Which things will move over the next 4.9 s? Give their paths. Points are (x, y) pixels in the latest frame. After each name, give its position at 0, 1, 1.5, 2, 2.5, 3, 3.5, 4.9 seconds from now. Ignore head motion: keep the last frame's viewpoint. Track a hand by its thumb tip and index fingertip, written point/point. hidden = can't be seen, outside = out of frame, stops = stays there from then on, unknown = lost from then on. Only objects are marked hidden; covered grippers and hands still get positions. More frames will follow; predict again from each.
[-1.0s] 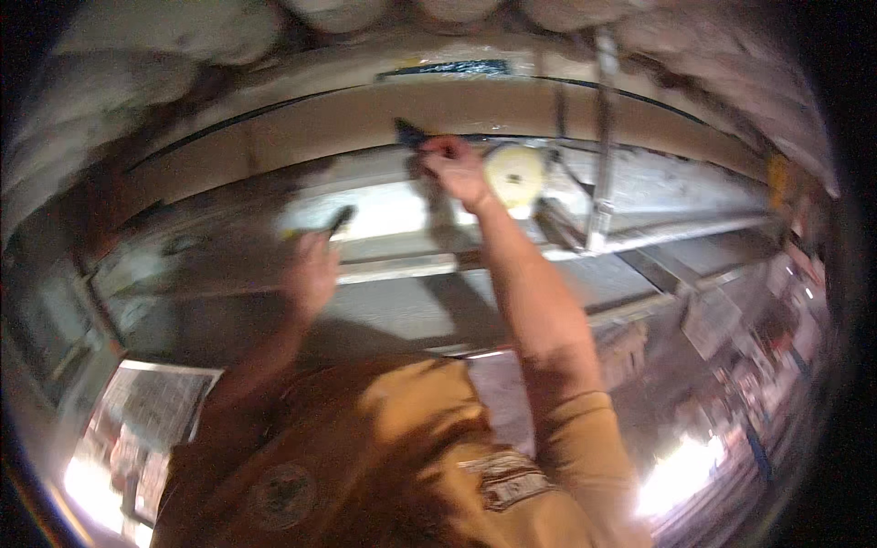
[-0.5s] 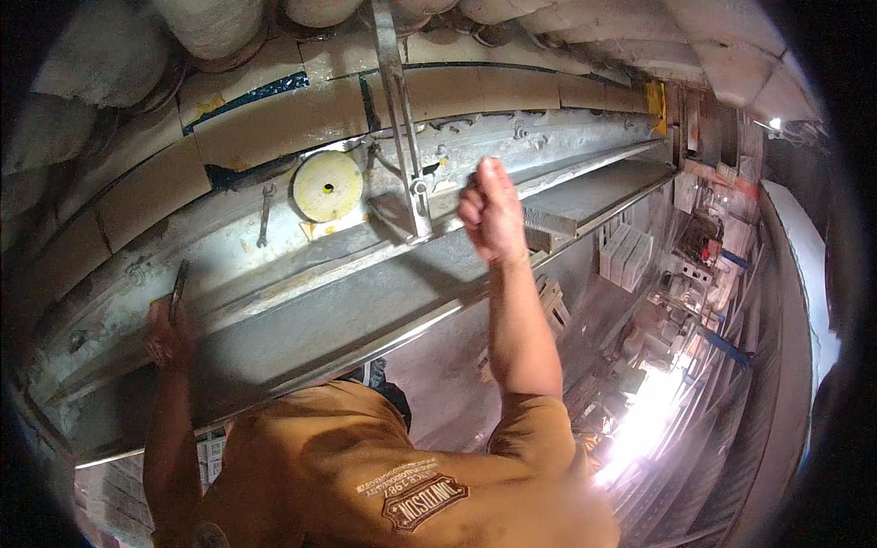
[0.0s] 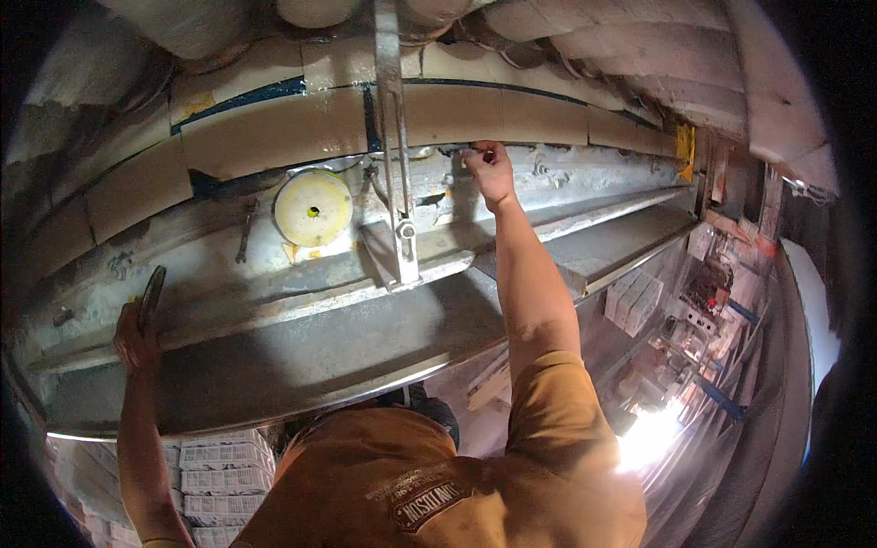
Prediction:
round dark metal grinding disc: (151, 297) (158, 293) (162, 293) (161, 292) (161, 291) (162, 292) (158, 289) (171, 481)
left hand: (145, 315)/(135, 303) (160, 312)/(152, 297) (166, 314)/(159, 300) (166, 312)/(159, 298) (167, 311)/(160, 297) (168, 313)/(160, 297) (162, 308)/(156, 295) (164, 490)/(155, 472)
right hand: (468, 152)/(472, 149) (213, 197)/(217, 185) (160, 227)/(157, 218) (161, 222)/(163, 213) (153, 229)/(163, 220) (152, 239)/(154, 229) (215, 284)/(209, 291) (320, 268)/(330, 251)

